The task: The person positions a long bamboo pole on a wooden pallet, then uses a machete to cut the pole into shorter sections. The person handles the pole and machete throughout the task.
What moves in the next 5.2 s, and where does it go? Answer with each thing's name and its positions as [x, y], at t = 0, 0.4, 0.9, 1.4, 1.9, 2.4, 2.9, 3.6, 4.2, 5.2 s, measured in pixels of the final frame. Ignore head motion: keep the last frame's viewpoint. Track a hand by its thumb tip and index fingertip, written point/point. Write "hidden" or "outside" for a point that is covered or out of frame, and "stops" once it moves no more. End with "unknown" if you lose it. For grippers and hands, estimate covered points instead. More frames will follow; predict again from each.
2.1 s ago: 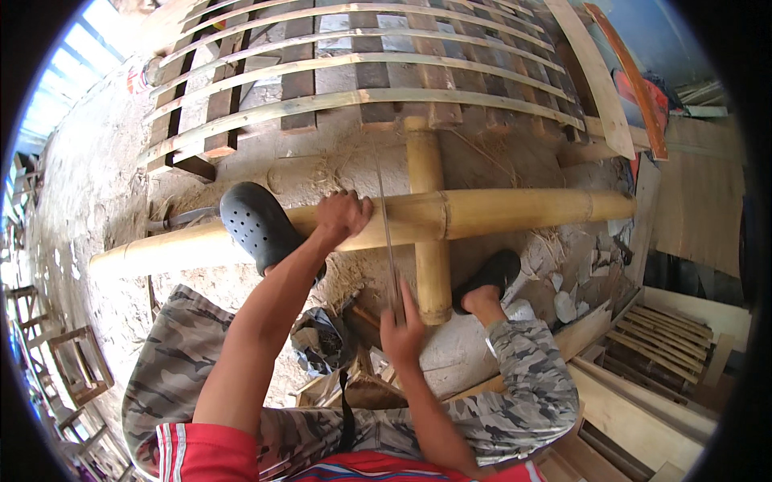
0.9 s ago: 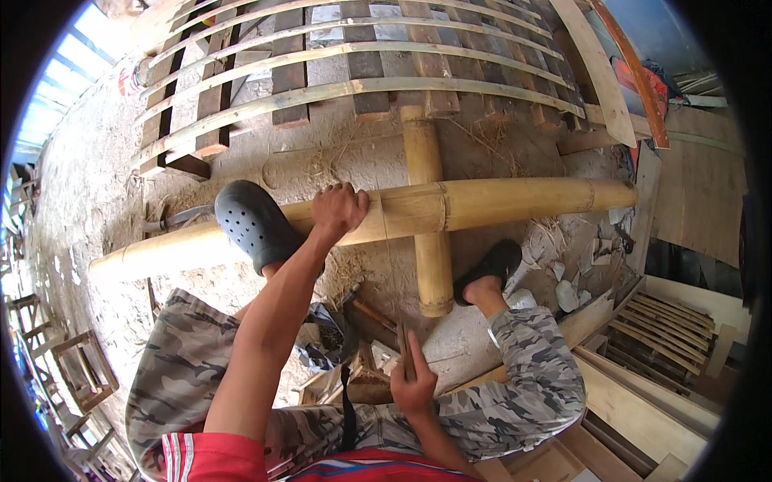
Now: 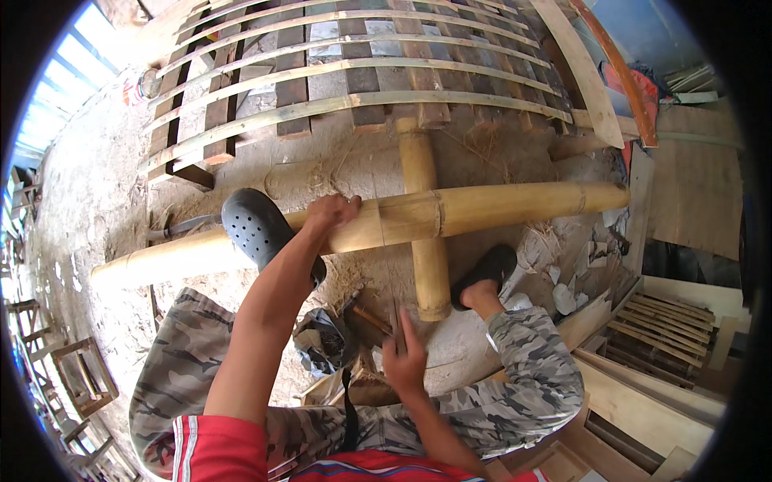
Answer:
hand saw with wooden handle: [392, 295] [389, 229] [403, 295] [400, 312] [397, 258] [394, 286] [397, 300] [395, 261] [393, 247] [391, 261]
right hand: [392, 335]/[403, 305] [385, 275]/[397, 246] [406, 344]/[416, 315] [392, 354]/[409, 323] [394, 297]/[406, 267] [391, 318]/[402, 287] [396, 337]/[406, 307] [395, 306]/[405, 278] [397, 288]/[404, 255] [391, 306]/[402, 274]

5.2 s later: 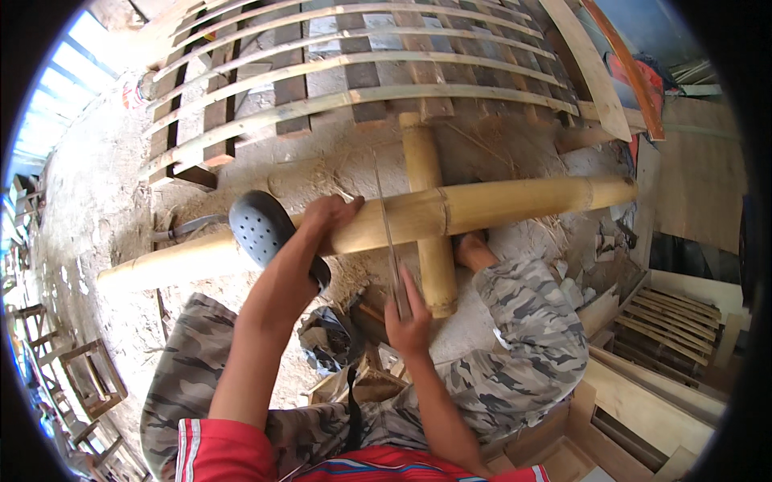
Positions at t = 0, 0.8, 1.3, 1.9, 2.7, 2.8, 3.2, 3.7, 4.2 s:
hand saw with wooden handle: [393, 259] [396, 266] [392, 232] [393, 234] [395, 235] [393, 233] [396, 233] [392, 225] [392, 233]
right hand: [394, 305]/[404, 273] [399, 299]/[409, 270] [393, 282]/[403, 253] [397, 280]/[406, 250] [395, 278]/[404, 248] [396, 280]/[404, 249] [399, 288]/[409, 257] [396, 278]/[405, 244] [394, 288]/[404, 252]

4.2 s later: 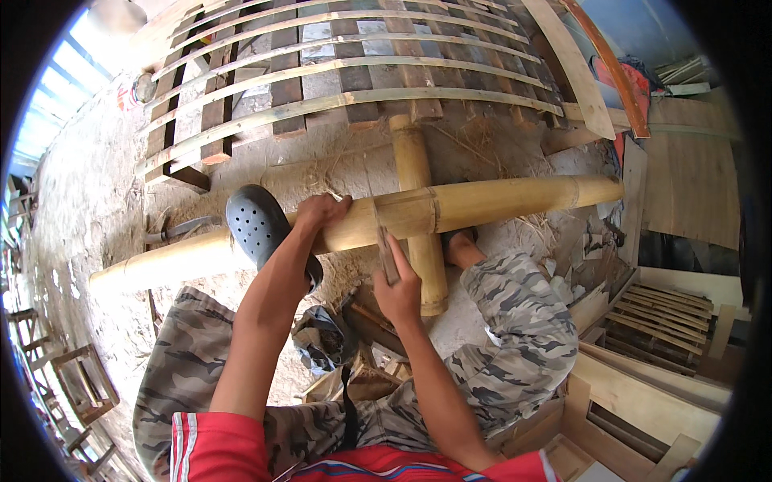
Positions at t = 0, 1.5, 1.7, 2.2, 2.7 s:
hand saw with wooden handle: [381, 229] [394, 302] [382, 250] [381, 220] [380, 220]
right hand: [385, 283]/[393, 248] [395, 333]/[403, 299] [388, 300]/[396, 266] [390, 269]/[396, 236] [387, 270]/[394, 237]

